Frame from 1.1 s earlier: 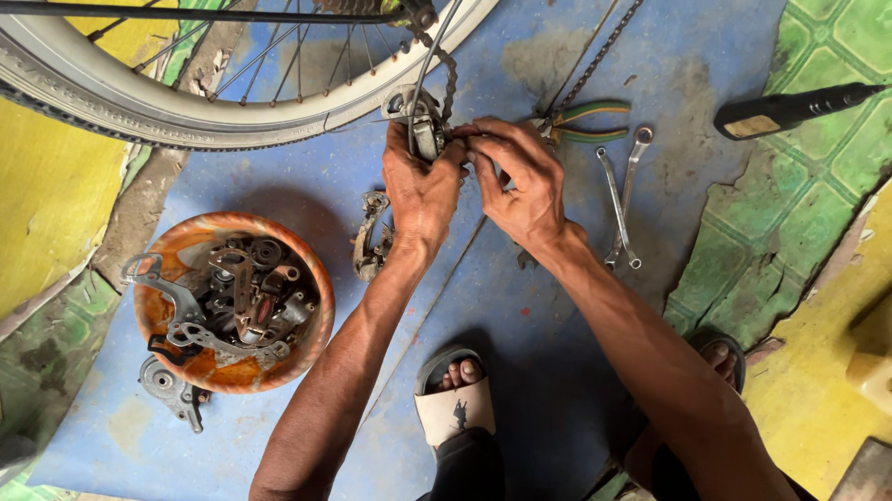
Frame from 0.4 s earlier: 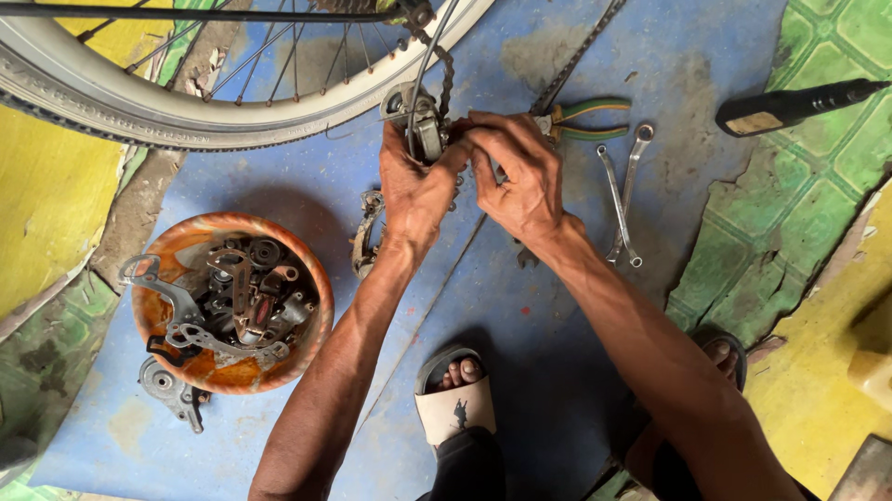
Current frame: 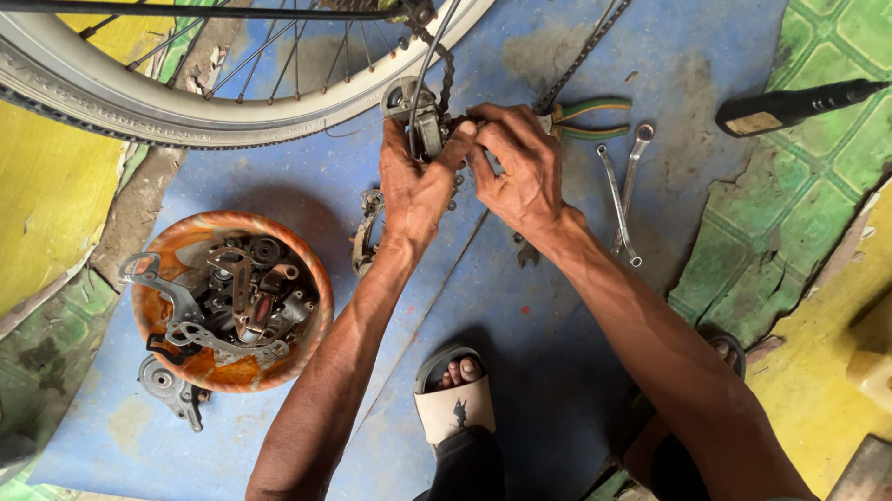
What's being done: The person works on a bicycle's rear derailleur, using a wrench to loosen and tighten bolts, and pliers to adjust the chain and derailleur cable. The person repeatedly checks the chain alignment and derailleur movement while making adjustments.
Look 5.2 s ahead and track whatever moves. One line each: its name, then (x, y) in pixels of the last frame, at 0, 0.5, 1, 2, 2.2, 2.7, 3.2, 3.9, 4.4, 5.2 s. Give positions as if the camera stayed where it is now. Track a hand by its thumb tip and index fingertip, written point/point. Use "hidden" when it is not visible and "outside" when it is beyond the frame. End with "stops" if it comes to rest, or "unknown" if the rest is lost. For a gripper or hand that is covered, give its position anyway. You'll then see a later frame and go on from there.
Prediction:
small silver ring wrench: (617, 206) (617, 206) (617, 206) (612, 185) (583, 157) (567, 115) (564, 99) (541, 190) (569, 88) (540, 140)
right hand: (473, 139)/(473, 134) (475, 141)/(470, 121) (477, 145)/(471, 119) (590, 172)/(598, 160) (554, 158)/(547, 139) (503, 150)/(494, 129) (497, 137)/(502, 128) (502, 164)/(497, 162) (499, 136)/(490, 125) (491, 144)/(486, 135)

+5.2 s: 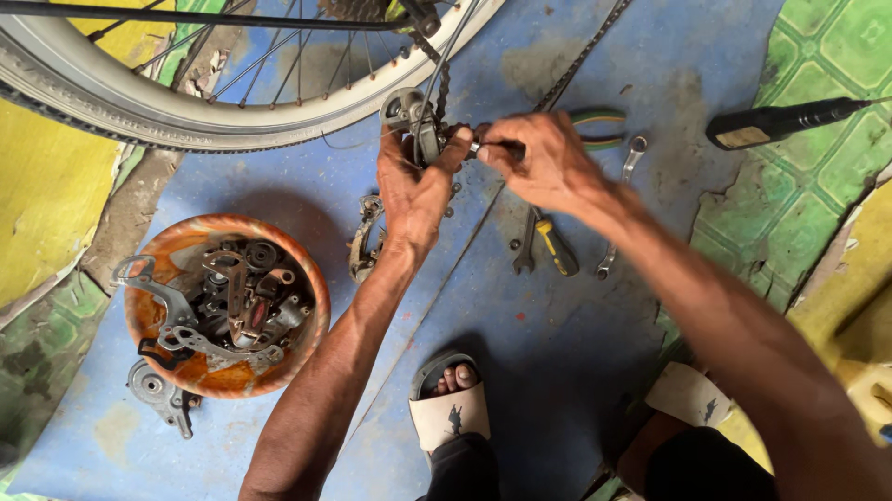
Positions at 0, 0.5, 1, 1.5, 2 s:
small silver ring wrench: (537, 150) (526, 208) (566, 110) (525, 178) (530, 166)
right hand: (488, 153)/(482, 144) (484, 180)/(482, 177) (499, 141)/(506, 139) (495, 172)/(500, 126) (481, 168)/(477, 124)

